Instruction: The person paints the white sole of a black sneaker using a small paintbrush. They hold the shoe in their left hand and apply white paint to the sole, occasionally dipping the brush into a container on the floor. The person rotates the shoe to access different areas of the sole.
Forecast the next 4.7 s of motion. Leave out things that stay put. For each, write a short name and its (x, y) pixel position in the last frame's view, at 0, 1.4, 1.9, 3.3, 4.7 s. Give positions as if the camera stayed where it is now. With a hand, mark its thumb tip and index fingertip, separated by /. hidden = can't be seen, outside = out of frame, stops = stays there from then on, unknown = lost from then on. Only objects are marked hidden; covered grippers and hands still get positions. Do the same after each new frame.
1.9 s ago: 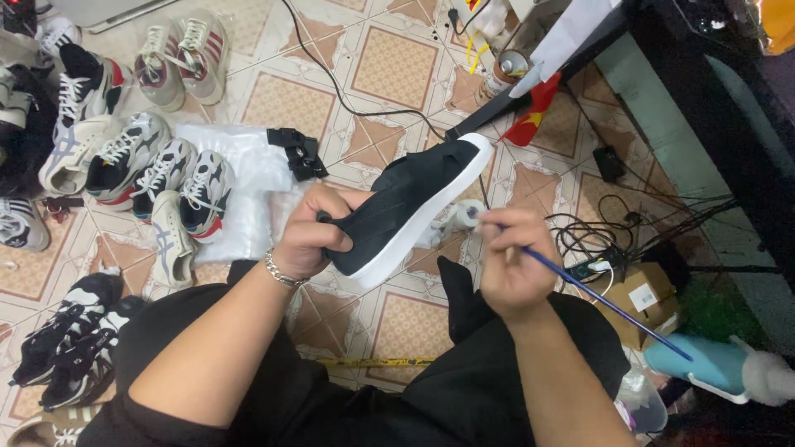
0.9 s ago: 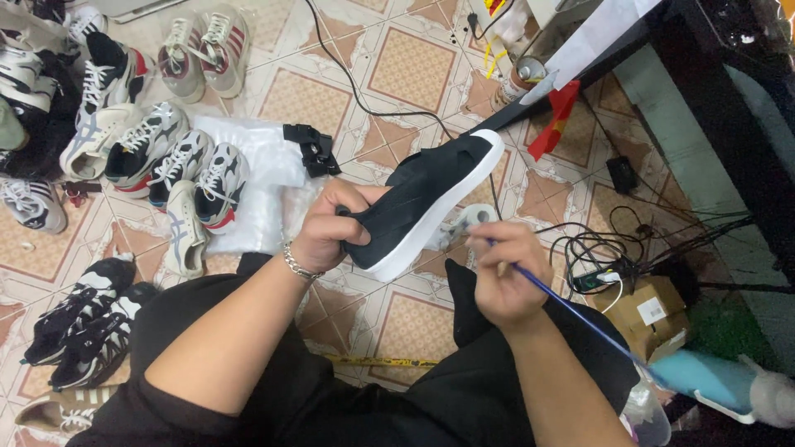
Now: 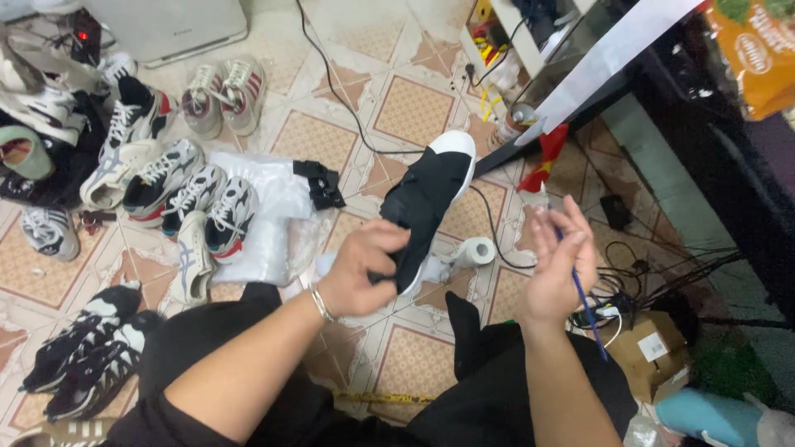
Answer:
black slip-on sneaker with white toe and sole: (422, 209) (440, 273) (440, 266) (441, 267) (452, 251)
thin blue paintbrush: (574, 276) (522, 271) (518, 280) (514, 288) (519, 280)
left hand: (400, 283)/(393, 282) (436, 278)/(440, 229) (436, 244)/(415, 244) (419, 237)/(412, 247) (453, 259)/(422, 242)
right hand: (582, 231)/(564, 209) (447, 247)/(470, 213) (446, 248)/(477, 212) (454, 250)/(482, 211) (465, 238)/(508, 201)

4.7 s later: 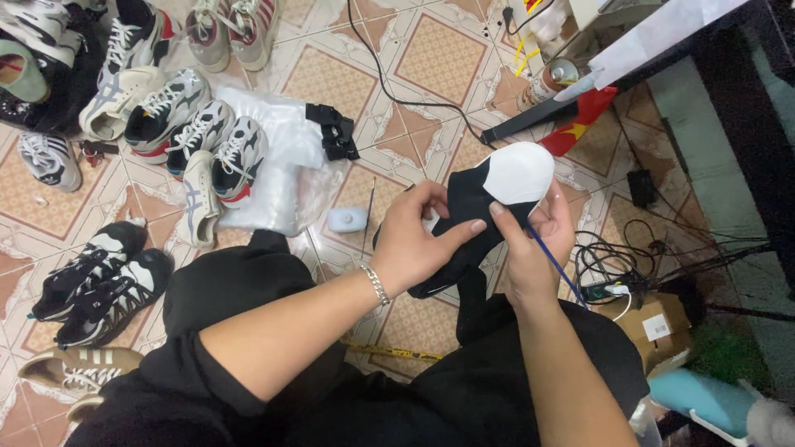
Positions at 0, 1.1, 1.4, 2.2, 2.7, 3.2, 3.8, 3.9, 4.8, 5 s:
black slip-on sneaker with white toe and sole: (478, 217) (484, 218) (482, 216) (481, 218) (479, 220) (466, 218) (461, 219) (463, 217) stops
thin blue paintbrush: (548, 255) (544, 250) (541, 254) (551, 259) (556, 260) (536, 256) (529, 259) (529, 261) (531, 256) (530, 254)
left hand: (481, 226)/(447, 204) (467, 222)/(450, 238) (469, 221)/(448, 239) (469, 216)/(461, 229) (466, 215)/(464, 221) (474, 217)/(467, 210) (465, 206)/(467, 207) (468, 204)/(469, 204) (460, 199)/(435, 188) (459, 198)/(456, 187)
right hand: (495, 204)/(546, 167) (501, 199)/(549, 163) (497, 200)/(554, 160) (496, 204)/(559, 156) (492, 209)/(549, 154) (485, 209)/(545, 161) (478, 211)/(541, 161) (479, 211)/(544, 160) (479, 210)/(551, 167) (481, 205)/(552, 168)

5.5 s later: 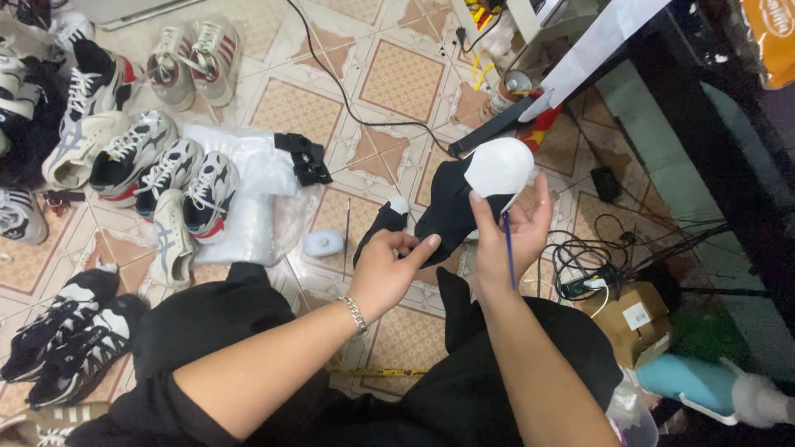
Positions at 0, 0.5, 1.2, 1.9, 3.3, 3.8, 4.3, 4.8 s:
black slip-on sneaker with white toe and sole: (462, 202) (436, 186) (389, 180) (408, 229) (378, 190) (359, 187) (352, 189) (353, 191)
thin blue paintbrush: (509, 242) (474, 236) (635, 236) outside (624, 252) (532, 252) (537, 256) (531, 250)
left hand: (438, 239)/(417, 253) (407, 196)/(412, 207) (374, 174)/(374, 176) (403, 216)/(380, 210) (390, 183)/(366, 183) (379, 180)/(350, 183) stops
right hand: (475, 196)/(545, 175) (439, 208)/(510, 169) (661, 219)/(622, 203) outside (558, 215)/(582, 236) (464, 209)/(482, 230) (463, 212)/(481, 235) (457, 213)/(476, 234)

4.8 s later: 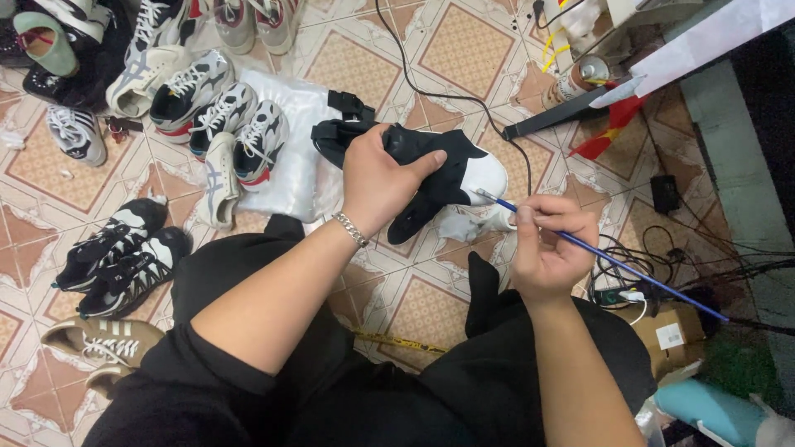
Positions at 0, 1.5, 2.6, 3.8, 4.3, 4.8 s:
right hand: (522, 202)/(538, 227) (520, 206)/(540, 232) (526, 204)/(545, 231) (537, 199)/(555, 222) stops

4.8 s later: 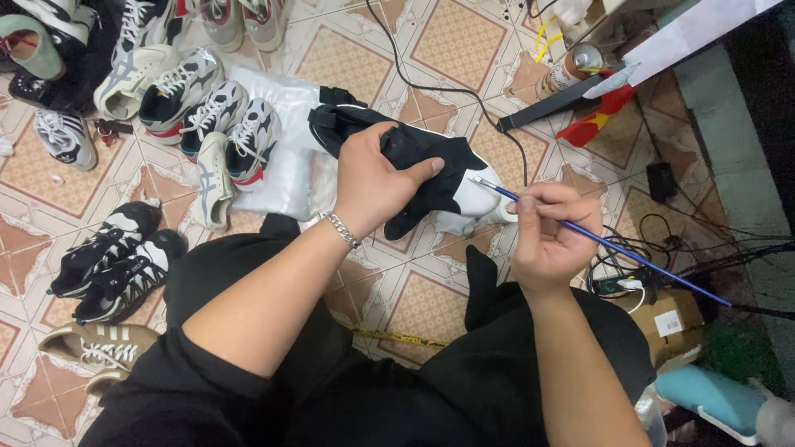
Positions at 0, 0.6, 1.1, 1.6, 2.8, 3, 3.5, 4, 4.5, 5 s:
thin blue paintbrush: (598, 240) (605, 240) (601, 240) (590, 241) (587, 245) (600, 246) (578, 253) (582, 252) stops
left hand: (439, 158)/(415, 146) (437, 158)/(412, 151) (434, 157)/(411, 152) (430, 157)/(409, 151) (427, 152)/(400, 145) (422, 151)/(395, 146) stops
right hand: (528, 191)/(547, 216) (529, 192)/(547, 216) (521, 192)/(540, 216) (514, 195)/(535, 219) (512, 199)/(531, 222) (517, 199)/(533, 223) (500, 200)/(518, 227) (502, 201)/(520, 226) (504, 201)/(521, 228) (512, 197)/(527, 223)

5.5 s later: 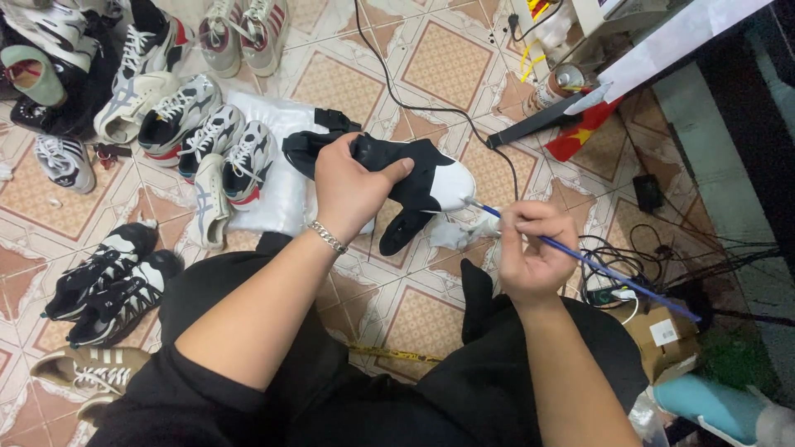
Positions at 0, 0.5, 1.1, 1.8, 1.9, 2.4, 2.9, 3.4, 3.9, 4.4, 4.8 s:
black slip-on sneaker with white toe and sole: (381, 169) (381, 168) (384, 168) (381, 165) (383, 166) (381, 166) (378, 167) (381, 168) (379, 153) (406, 180) (405, 172)
thin blue paintbrush: (579, 257) (582, 258) (585, 257) (596, 250) (590, 250) (588, 255) (579, 259) (571, 257) (687, 273) outside outside
left hand: (407, 165)/(382, 161) (398, 159)/(373, 159) (400, 154)/(375, 156) (401, 152)/(375, 154) (401, 151)/(374, 153) (397, 155)/(372, 155) (397, 155)/(372, 156) (400, 155)/(376, 155) (382, 131)/(365, 130) (399, 169)/(366, 173) (382, 190)/(398, 156)
right hand: (505, 208)/(518, 231) (508, 208)/(525, 233) (515, 207)/(532, 233) (527, 204)/(542, 227) (524, 204)/(540, 227) (519, 209)/(531, 232) (507, 211)/(521, 236) (504, 208)/(513, 233) (650, 234)/(691, 248) outside outside

